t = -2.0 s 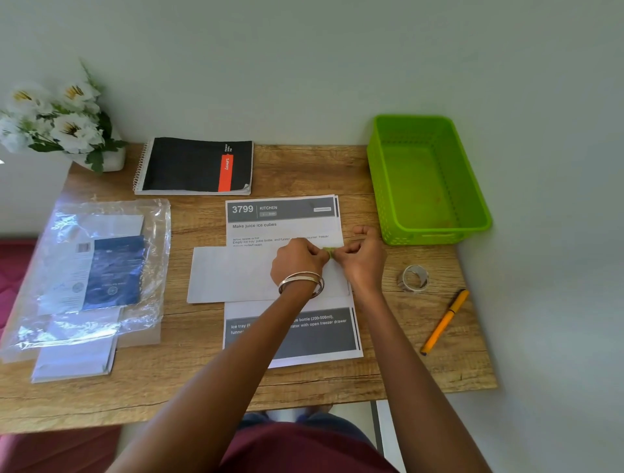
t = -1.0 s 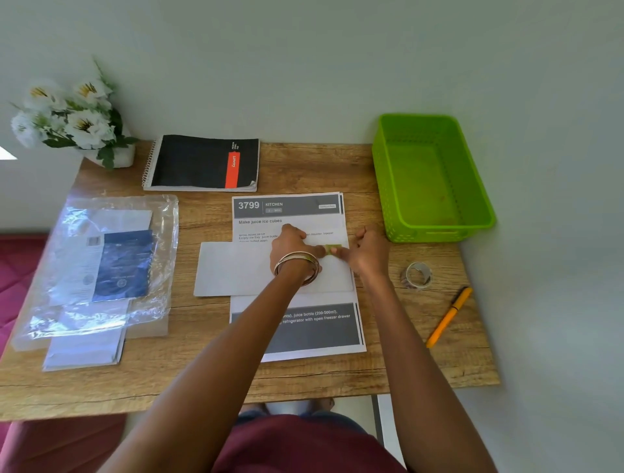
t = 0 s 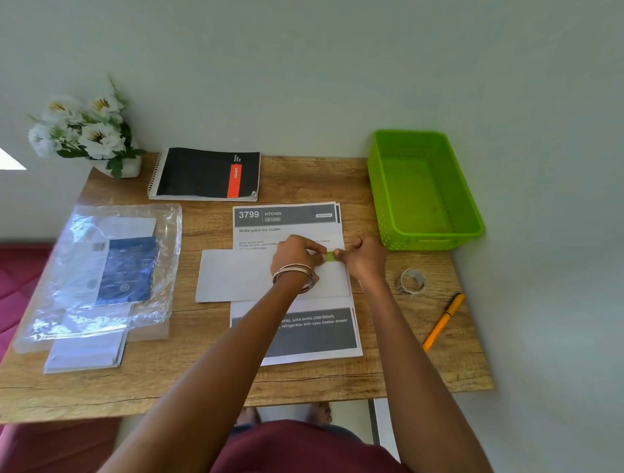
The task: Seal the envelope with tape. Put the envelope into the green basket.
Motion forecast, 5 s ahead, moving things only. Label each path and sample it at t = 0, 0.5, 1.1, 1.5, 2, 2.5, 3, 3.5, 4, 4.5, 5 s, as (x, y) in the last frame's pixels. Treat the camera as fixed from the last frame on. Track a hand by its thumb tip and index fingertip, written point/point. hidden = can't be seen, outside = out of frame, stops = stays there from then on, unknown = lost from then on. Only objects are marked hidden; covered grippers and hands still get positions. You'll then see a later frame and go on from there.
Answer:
white envelope with green tape patch: (270, 276) (267, 272) (275, 267) (295, 248) (407, 219) (438, 206) (420, 202) stops
printed paper sheet numbered 3799: (293, 281) (293, 281) (293, 281) (293, 281) (293, 281) (293, 281) (293, 281) (293, 281) (294, 279) (296, 281) (288, 269)
left hand: (325, 256)/(327, 253) (257, 261)/(253, 238) (251, 251)/(246, 243) (256, 226)/(254, 212) (325, 153)/(318, 115) (361, 204)/(365, 204) (321, 215)/(324, 213) (248, 256)/(237, 246) (243, 268)/(233, 254) (248, 265)/(244, 260) (230, 253)/(228, 250)
right hand: (335, 250)/(352, 246) (319, 269)/(318, 237) (323, 262)/(328, 246) (363, 232)/(362, 226) (496, 244)/(489, 229) (476, 222)/(474, 213) (462, 218)/(450, 247) (333, 271)/(341, 261) (330, 274)/(347, 259) (335, 267)/(343, 261) (343, 276)/(338, 265)

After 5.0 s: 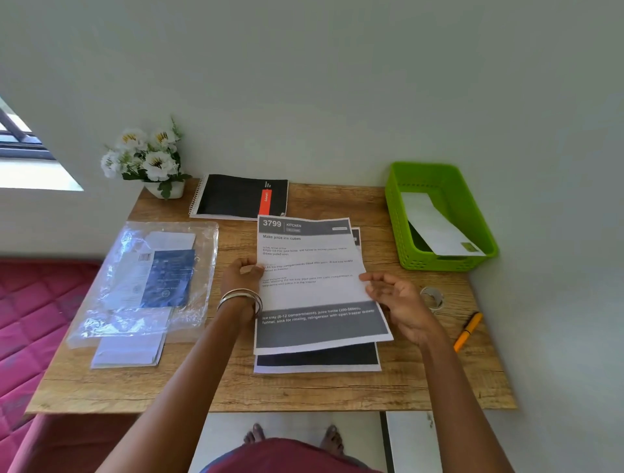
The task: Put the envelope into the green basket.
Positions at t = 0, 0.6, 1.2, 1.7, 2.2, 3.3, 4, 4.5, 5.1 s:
left hand: (262, 265)/(261, 262) (255, 319)/(273, 295) (274, 300)/(268, 299) (293, 315)/(294, 297) (292, 315)/(292, 294) (287, 311)/(276, 283) (284, 306)/(282, 264) stops
right hand: (366, 289)/(362, 279) (367, 314)/(364, 294) (370, 297)/(373, 294) (362, 303)/(371, 284) (346, 322)/(351, 291) (348, 231)/(350, 212) (335, 276)/(318, 261) (316, 276)/(316, 254) (349, 277)/(371, 260)

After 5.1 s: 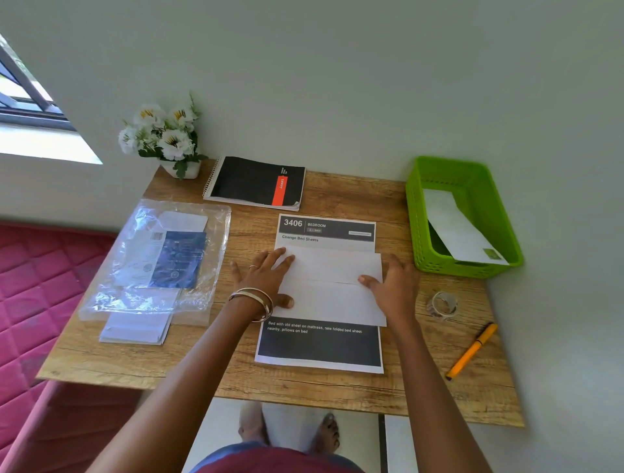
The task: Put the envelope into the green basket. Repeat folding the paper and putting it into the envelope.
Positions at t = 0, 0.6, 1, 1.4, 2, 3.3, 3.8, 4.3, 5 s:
printed paper sheet numbered 3799: (328, 283) (327, 282) (328, 297) (326, 300) (326, 303) (324, 314) stops
plain white envelope: (147, 300) (147, 300) (147, 300) (147, 300) (147, 300) (147, 300) (147, 300) (148, 302) outside
left hand: (291, 299)/(291, 251) (291, 298)/(278, 239) (285, 294)/(270, 244) (293, 285)/(299, 262) (298, 310)/(302, 278) (208, 307)/(211, 297) (136, 329)/(103, 336) (113, 330)/(108, 332) outside
right hand: (360, 274)/(384, 259) (360, 270)/(369, 263) (388, 302)/(369, 293) (386, 305)/(365, 301) (347, 308)/(349, 280) (314, 297)/(310, 288) (185, 320)/(182, 289) (184, 314)/(185, 289) (178, 300)/(187, 295)

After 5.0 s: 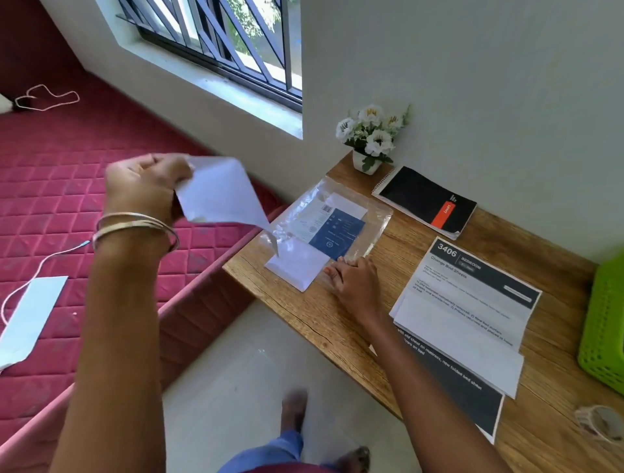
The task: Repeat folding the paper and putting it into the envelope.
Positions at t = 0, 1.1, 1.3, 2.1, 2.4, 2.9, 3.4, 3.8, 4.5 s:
plain white envelope: (222, 193) (414, 292) (421, 302) (397, 293) (465, 262) (443, 264) (413, 299) (392, 293) (425, 298)
left hand: (194, 167)/(196, 168) (368, 233)/(364, 218) (410, 283)/(416, 231) (421, 336)/(459, 269) (409, 266)/(390, 229) (411, 214)/(435, 220) (448, 271)/(458, 249) (451, 334)/(481, 256) (428, 335)/(478, 267)
right hand: (331, 266)/(335, 266) (485, 328)/(499, 322) (481, 330)/(494, 325) (455, 317)/(479, 302) (506, 325)/(528, 313) (458, 333)/(479, 319) (489, 299)/(544, 270) (493, 307)/(501, 290) (478, 320)/(486, 299)

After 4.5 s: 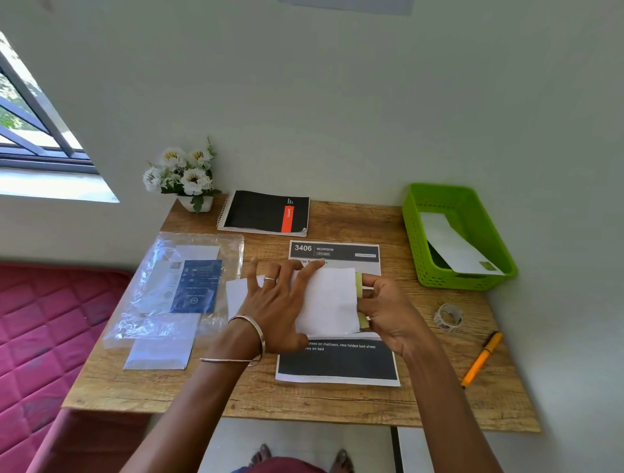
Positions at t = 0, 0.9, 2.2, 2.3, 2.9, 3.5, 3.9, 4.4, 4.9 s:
printed paper sheet numbered 3799: (343, 328) (343, 328) (377, 273) (395, 254) (371, 272) (363, 283) (354, 282) hidden hidden
plain white envelope: (295, 304) (241, 299) (245, 298) (243, 298) (241, 300) (244, 303) (264, 307) (274, 308) (304, 328)
left hand: (311, 335)/(317, 258) (286, 310)/(278, 261) (286, 316)/(271, 260) (285, 315)/(268, 260) (286, 314)/(271, 259) (290, 323)/(278, 263) (311, 326)/(297, 263) (322, 321)/(303, 260) (328, 294)/(307, 259)
right hand: (337, 301)/(335, 280) (369, 297)/(372, 298) (418, 271)/(423, 260) (438, 263)/(445, 252) (410, 270)/(407, 261) (401, 265)/(400, 251) (352, 278)/(376, 264) (317, 286)/(319, 292) (345, 281)/(368, 255)

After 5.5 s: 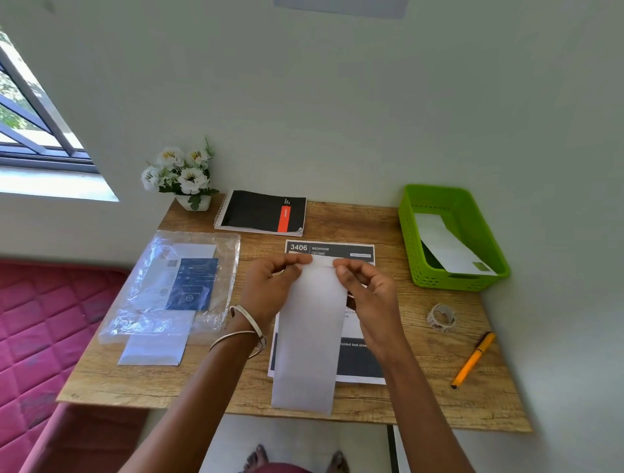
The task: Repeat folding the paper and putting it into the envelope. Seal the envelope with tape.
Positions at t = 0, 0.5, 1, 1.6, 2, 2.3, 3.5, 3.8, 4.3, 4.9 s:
plain white envelope: (310, 332) (309, 334) (325, 288) (317, 276) (318, 261) (312, 294) (315, 305) stops
small tape roll: (442, 317) (442, 317) (442, 317) (442, 317) (442, 317) (442, 317) (442, 317) (449, 315) (435, 298) (424, 304)
left hand: (298, 261)/(311, 259) (307, 253)/(303, 249) (269, 235)/(265, 226) (270, 259)/(270, 250) (277, 247)/(282, 236) (253, 285)/(251, 281) (349, 308)/(348, 294) (395, 336)/(399, 326) (411, 315)/(412, 297) (402, 304)/(401, 300)
right hand: (338, 268)/(336, 262) (334, 261)/(329, 265) (330, 287)/(329, 284) (352, 282)/(357, 263) (363, 280)/(373, 278) (363, 296)/(375, 285) (436, 316)/(434, 310) (459, 341)/(451, 324) (422, 309)/(424, 302) (415, 306)/(409, 303)

